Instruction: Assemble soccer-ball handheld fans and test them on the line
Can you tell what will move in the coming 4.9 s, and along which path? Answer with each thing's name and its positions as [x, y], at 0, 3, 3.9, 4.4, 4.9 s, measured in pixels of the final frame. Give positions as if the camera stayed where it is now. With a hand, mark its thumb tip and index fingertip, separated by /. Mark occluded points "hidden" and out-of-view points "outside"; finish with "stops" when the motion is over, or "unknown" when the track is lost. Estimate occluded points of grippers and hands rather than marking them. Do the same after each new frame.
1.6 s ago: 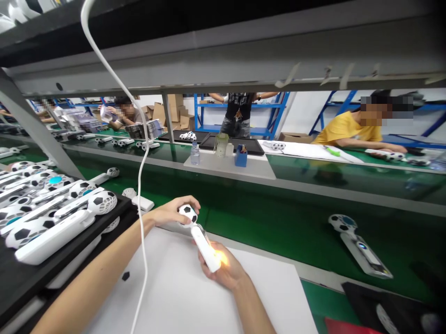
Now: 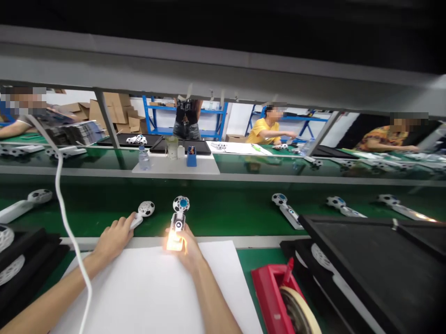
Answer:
soccer-ball fan with glowing amber lights: [178, 225] [171, 285] [171, 285] [170, 268] [160, 197]
soccer-ball handheld fan: [140, 215] hidden [111, 203] [73, 197] [46, 192]
empty black tray: [383, 269] outside outside stops
right hand: [175, 225]/[173, 221] outside unknown

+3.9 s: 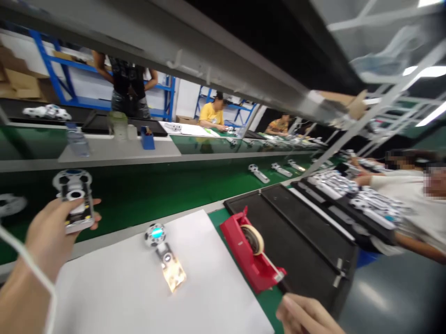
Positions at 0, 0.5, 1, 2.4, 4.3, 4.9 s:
soccer-ball fan with glowing amber lights: [166, 257] [159, 247] [148, 181] [154, 185] hidden [169, 191]
soccer-ball handheld fan: [75, 199] [14, 199] [58, 198] [110, 200] [3, 228] [44, 196]
left hand: [92, 199]/[86, 200] [60, 196]/[66, 190] [77, 200]/[91, 187] [118, 218]/[115, 185] [61, 206]/[44, 211] [99, 205]/[85, 202]

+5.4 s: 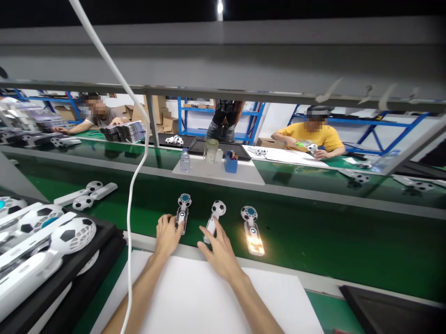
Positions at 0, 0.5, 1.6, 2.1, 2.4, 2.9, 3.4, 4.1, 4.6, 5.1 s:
soccer-ball handheld fan: [183, 213] [272, 236] stops
soccer-ball handheld fan: [214, 220] [237, 230] hidden hidden hidden hidden hidden hidden hidden hidden
soccer-ball handheld fan: [95, 196] [95, 196] [95, 196] [131, 206] [160, 214] [225, 232] hidden [250, 241] [230, 236] [212, 225]
left hand: [181, 221]/[179, 218] [181, 221]/[181, 216] [158, 186]/[154, 181] [178, 171]/[176, 168] unknown
right hand: [204, 240]/[203, 228] [232, 225]/[232, 224] [276, 230]/[261, 206] [296, 234]/[277, 205] [316, 259]/[292, 202] [332, 283]/[296, 207] [312, 262]/[291, 205] [281, 227]/[275, 209] [268, 223]/[258, 208] [247, 256]/[249, 203]

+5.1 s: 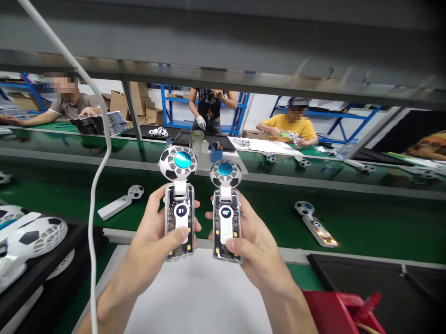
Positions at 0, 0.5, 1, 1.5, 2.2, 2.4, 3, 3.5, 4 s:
soccer-ball handheld fan: [226, 211] [216, 214] [196, 225] [198, 225] [196, 221] [197, 217] [191, 217] stops
soccer-ball handheld fan: [180, 206] [178, 199] [176, 192] [180, 193] [177, 186] [178, 185] [177, 188] [177, 202] [176, 213]
left hand: [192, 221]/[178, 189] [191, 208]/[196, 196] [207, 228]/[203, 211] [207, 229]/[204, 214] [204, 229]/[200, 210] [204, 228]/[198, 207] [201, 225]/[196, 207] [201, 221]/[194, 213] [198, 224]/[196, 212]
right hand: [224, 237]/[228, 188] [211, 239]/[222, 190] [195, 254]/[200, 203] [196, 256]/[197, 209] [186, 257]/[190, 207] [186, 254]/[192, 204] [187, 250]/[191, 202] [189, 251]/[191, 204] [194, 253]/[196, 204]

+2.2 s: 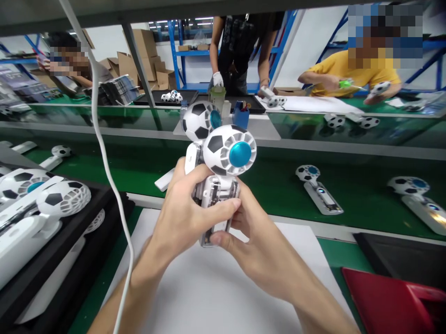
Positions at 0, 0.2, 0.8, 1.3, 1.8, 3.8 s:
soccer-ball handheld fan: [223, 190] [224, 185] [216, 186] [216, 187] [216, 188] [77, 152]
soccer-ball handheld fan: [197, 147] [197, 144] [196, 150] [197, 167] [197, 181] hidden
left hand: [234, 200]/[227, 177] [234, 199]/[225, 173] [230, 196]/[221, 174] [230, 191]/[218, 182] [225, 195]/[222, 180] unknown
right hand: [211, 230]/[215, 173] [212, 228]/[217, 169] [212, 222]/[215, 168] [215, 224]/[214, 171] [221, 226]/[221, 170] [66, 160]/[73, 127]

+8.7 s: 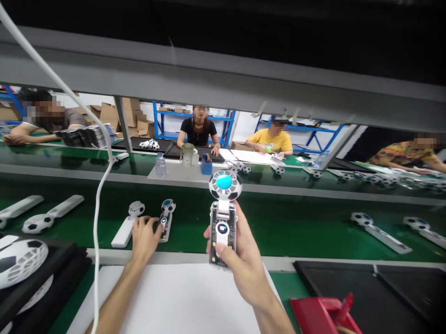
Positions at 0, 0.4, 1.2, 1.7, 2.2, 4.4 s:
soccer-ball handheld fan: hidden hidden hidden [197, 242] [206, 227] [230, 232]
soccer-ball handheld fan: [128, 225] [136, 221] [39, 231] outside [73, 218] [122, 224]
soccer-ball handheld fan: [54, 214] [54, 214] [54, 214] [54, 214] [54, 214] [194, 234]
left hand: [159, 223]/[157, 219] [141, 227]/[131, 222] [140, 206]/[141, 205] [141, 213]/[144, 197] [121, 226]/[144, 200] [159, 238]/[170, 209]
right hand: [219, 238]/[230, 201] [231, 226]/[224, 212] [245, 232]/[245, 209] unknown

